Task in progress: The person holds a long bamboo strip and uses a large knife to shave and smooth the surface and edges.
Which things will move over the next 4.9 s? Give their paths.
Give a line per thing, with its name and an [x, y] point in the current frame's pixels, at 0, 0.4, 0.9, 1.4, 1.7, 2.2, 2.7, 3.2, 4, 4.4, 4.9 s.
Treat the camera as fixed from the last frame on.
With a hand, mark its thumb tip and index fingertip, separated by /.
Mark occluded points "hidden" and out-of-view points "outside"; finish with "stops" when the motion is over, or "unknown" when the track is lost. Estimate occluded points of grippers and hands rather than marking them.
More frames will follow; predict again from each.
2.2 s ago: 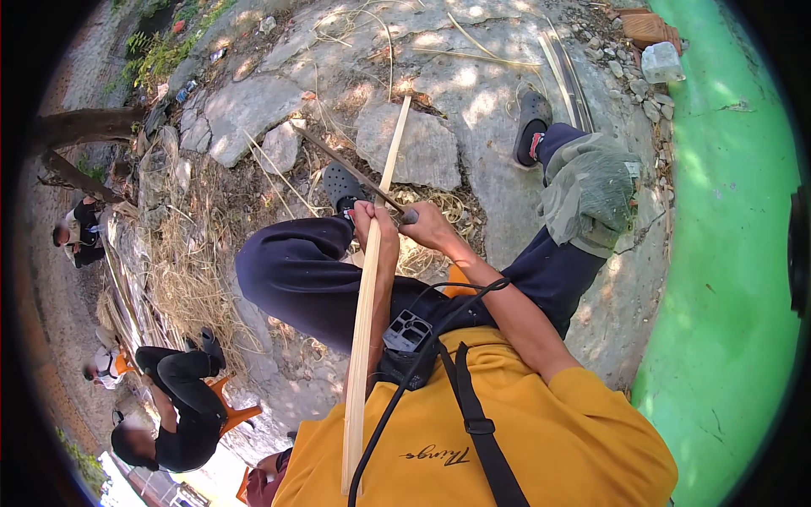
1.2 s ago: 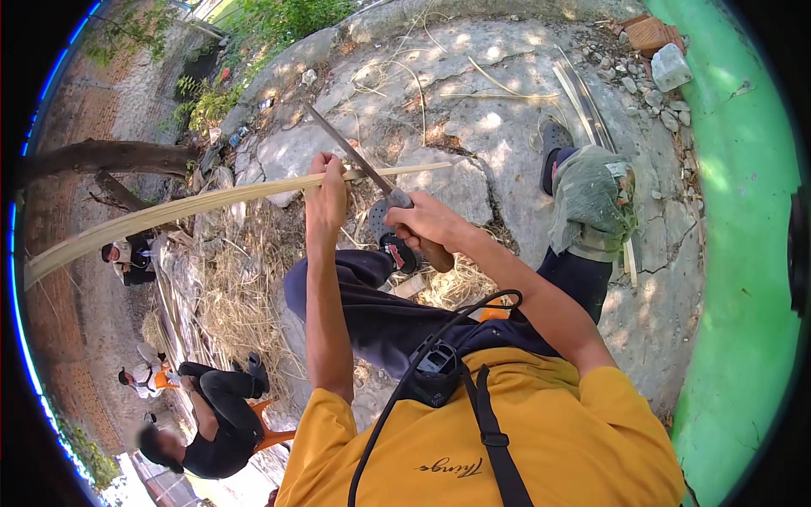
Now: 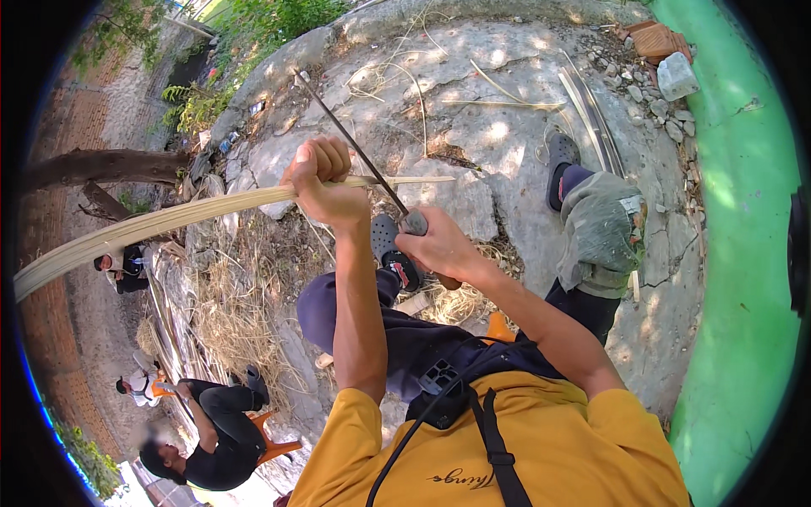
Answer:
long bamboo strip: [228, 204] [236, 204] [236, 204] [226, 210] [204, 162] [295, 98] [349, 63] [357, 52] [252, 164] [264, 181] [264, 192]
large knife with wooden handle: [387, 188] [395, 189] [399, 198] [419, 194] [454, 197] [487, 226] [489, 231] [487, 224] [420, 196] [432, 197] [436, 204]
left hand: [302, 144]/[318, 176] [294, 151]/[311, 183] [289, 157]/[303, 185] [277, 160]/[295, 188] [265, 125]/[283, 152] [356, 120]/[358, 141] [393, 132]/[395, 137] [392, 111]/[397, 155] [330, 130]/[356, 176] [317, 143]/[353, 183] [309, 153]/[342, 191]
right hand: [399, 237]/[411, 242] [400, 234]/[411, 241] [406, 232]/[412, 234] [423, 222]/[430, 225] [453, 235]/[460, 240] [487, 268]/[492, 271] [491, 269]/[494, 273] [491, 266]/[492, 270] [427, 259]/[432, 259] [432, 248]/[440, 253] [435, 248]/[442, 251]

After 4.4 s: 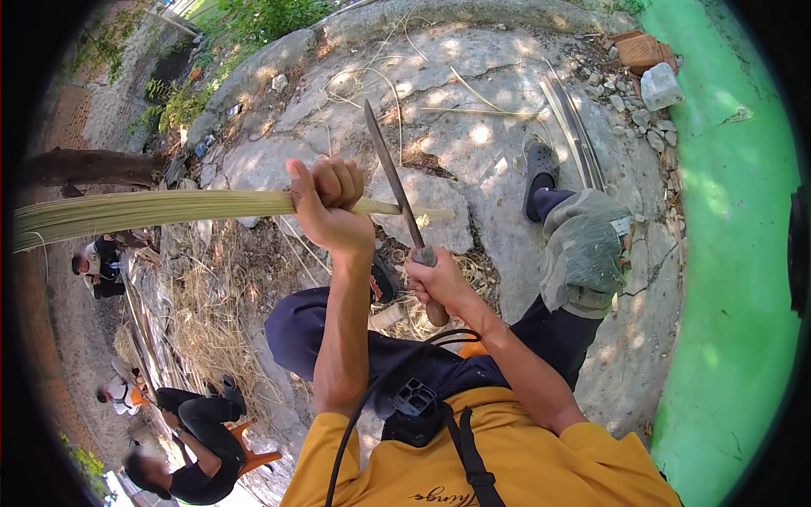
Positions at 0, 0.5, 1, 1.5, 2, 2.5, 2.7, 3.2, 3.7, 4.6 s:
long bamboo strip: [228, 204] [228, 215] [229, 187] [236, 193] [236, 216] [234, 214] [235, 212] [235, 213] [232, 212] [226, 212]
large knife with wooden handle: [407, 212] [411, 217] [464, 225] [410, 208] [391, 212] [389, 211] [385, 209] [397, 210] [395, 212] [386, 212]
left hand: [283, 162]/[323, 203] [275, 172]/[311, 211] [305, 150]/[325, 182] [340, 155]/[344, 191] [329, 177]/[341, 206] [321, 177]/[334, 202] [322, 177]/[335, 202] [325, 183]/[336, 206] [319, 183]/[330, 205] [314, 181]/[325, 203]
right hand: [407, 265]/[415, 269] [409, 263]/[417, 266] [451, 258]/[455, 263] [410, 263]/[412, 260] [391, 271]/[395, 266] [388, 267]/[401, 269] [387, 267]/[400, 269] [393, 260]/[403, 260] [392, 264]/[401, 261] [385, 261]/[395, 270]

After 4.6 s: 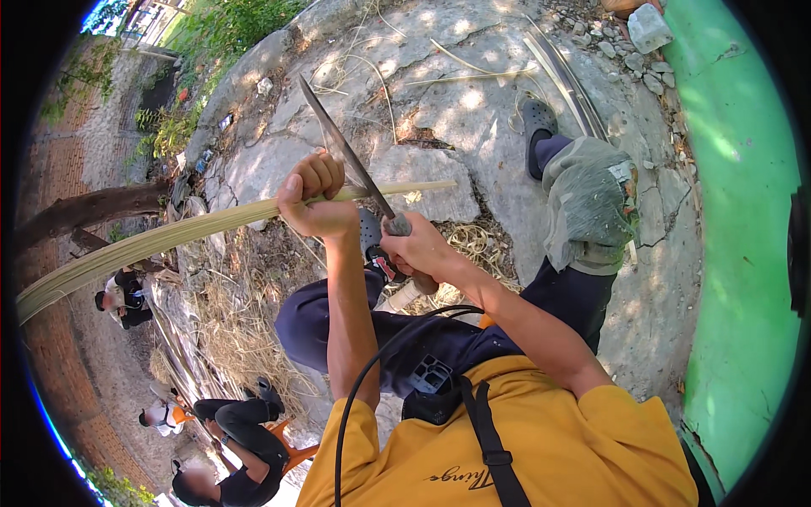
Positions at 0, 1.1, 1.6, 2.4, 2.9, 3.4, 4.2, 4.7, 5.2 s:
long bamboo strip: [215, 222] [214, 215] [216, 206] [217, 211] [224, 209] [227, 217] [202, 209] [209, 218] [209, 214]
large knife with wooden handle: [375, 193] [371, 190] [375, 185] [380, 186] [363, 184] [361, 177] [366, 202] [402, 202] [410, 197]
left hand: [290, 176]/[309, 194] [280, 174]/[299, 191] [283, 166]/[305, 185] [292, 169]/[309, 188] [297, 167]/[316, 187] [305, 168]/[322, 185] [288, 167]/[299, 176] [284, 179]/[296, 189] [287, 172]/[298, 183]
right hand: [382, 241]/[393, 248] [378, 237]/[386, 241] [383, 233]/[397, 235] [386, 233]/[394, 233] [367, 242]/[380, 242] [370, 233]/[386, 237] [375, 259]/[386, 256] [407, 239]/[416, 243] [409, 234]/[416, 234]

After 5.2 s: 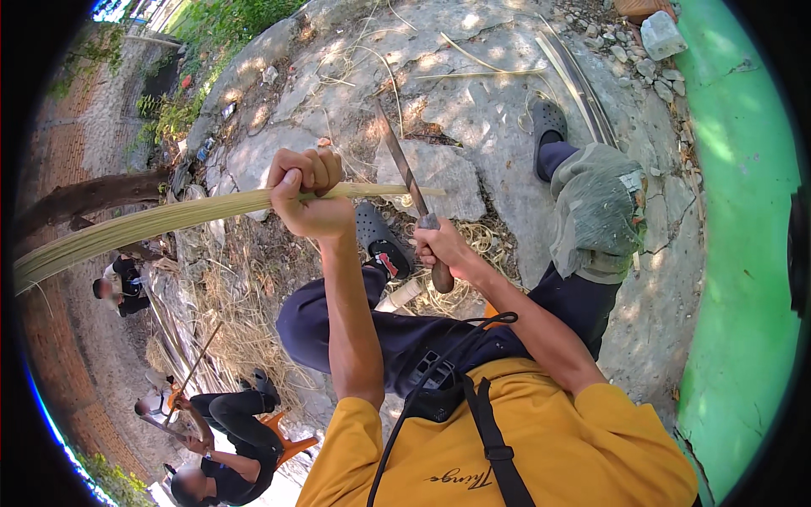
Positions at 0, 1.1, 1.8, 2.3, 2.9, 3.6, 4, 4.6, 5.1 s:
long bamboo strip: [209, 209] [206, 191] [194, 195] [204, 197] [200, 202] [201, 199] [199, 206] [204, 197] [206, 199]
large knife with wooden handle: [416, 194] [382, 182] [370, 180] [374, 180] [364, 179] [361, 182] [364, 192] [389, 192] [385, 190]
left hand: [292, 167]/[304, 179] [317, 156]/[318, 148] [211, 215]/[289, 179] [211, 226]/[286, 181] [214, 231]/[289, 188] [212, 220]/[286, 183] stops
right hand: [414, 232]/[421, 233] [386, 247]/[395, 242] [385, 251]/[397, 245] [384, 247]/[397, 242] [379, 245]/[397, 247] [377, 243]/[391, 241] [371, 248]/[386, 247] [390, 243]/[398, 240] [390, 244]/[403, 241]

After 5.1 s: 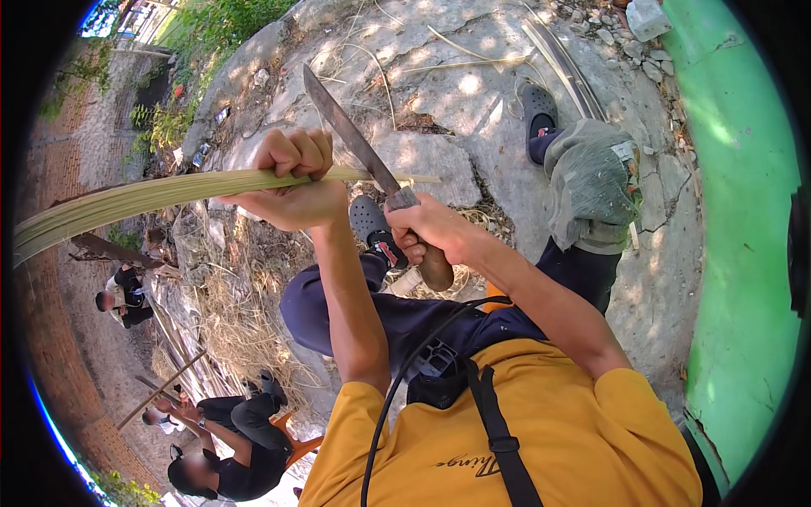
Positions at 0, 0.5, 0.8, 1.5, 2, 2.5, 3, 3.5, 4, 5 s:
long bamboo strip: [207, 185] [203, 190] [202, 190] [205, 187] [197, 192] [191, 162] [208, 112] [244, 84] [218, 177] [232, 205]
large knife with wooden handle: [381, 175] [357, 172] [378, 178] [373, 182] [383, 183] [462, 164] [422, 173] [403, 165] [456, 158] [392, 168]
left hand: [215, 206]/[286, 172] [208, 213]/[279, 175] [211, 213]/[282, 175] [206, 207]/[278, 169] [205, 218]/[270, 178] [268, 129]/[302, 148] [326, 103]/[340, 136] [311, 108]/[348, 139] [296, 118]/[324, 146] [294, 139]/[337, 169]
right hand: [389, 228]/[401, 224] [370, 230]/[388, 228] [379, 229]/[395, 228] [381, 236]/[394, 235] [390, 233]/[401, 234] [458, 203]/[465, 209] [428, 226]/[430, 222] [411, 226]/[413, 220] [460, 214]/[461, 212] [411, 229]/[422, 227]

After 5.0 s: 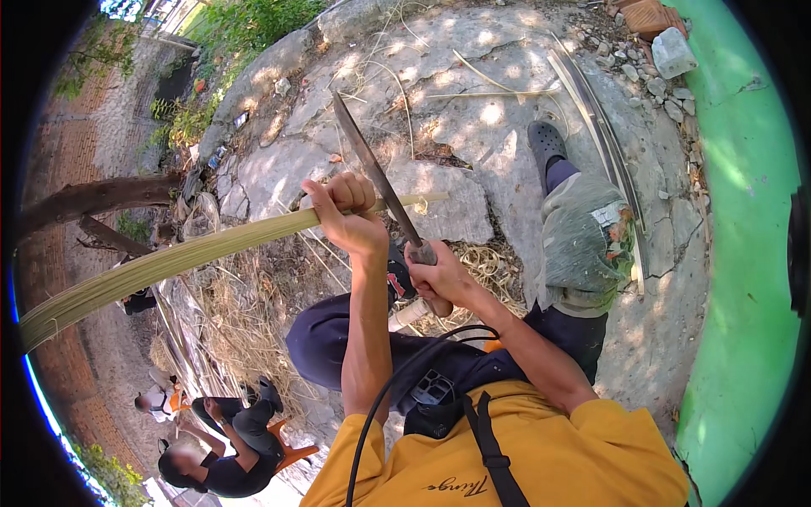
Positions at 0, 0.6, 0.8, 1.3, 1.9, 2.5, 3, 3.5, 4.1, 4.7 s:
long bamboo strip: [241, 237] [253, 249] [249, 250] [247, 251] [247, 247] [246, 240] [237, 155] [247, 127] [226, 187] [233, 191]
large knife with wooden handle: [395, 207] [395, 205] [389, 213] [386, 211] [401, 213] [414, 210] [454, 201] [433, 205] [371, 184] [377, 185]
left hand: [299, 183]/[339, 210] [294, 196]/[337, 220] [287, 199]/[329, 222] [285, 202]/[329, 222] [284, 200]/[328, 222] [285, 192]/[326, 217] [329, 131]/[349, 134] [311, 133]/[352, 153] [291, 161]/[326, 187] [296, 163]/[327, 192]
right hand: [408, 267]/[418, 266] [398, 263]/[409, 263] [393, 265]/[403, 268] [397, 257]/[404, 263] [405, 259]/[413, 259] [415, 252]/[422, 255] [450, 236]/[455, 245] [434, 243]/[437, 247] [394, 204]/[388, 240] [389, 196]/[386, 232]

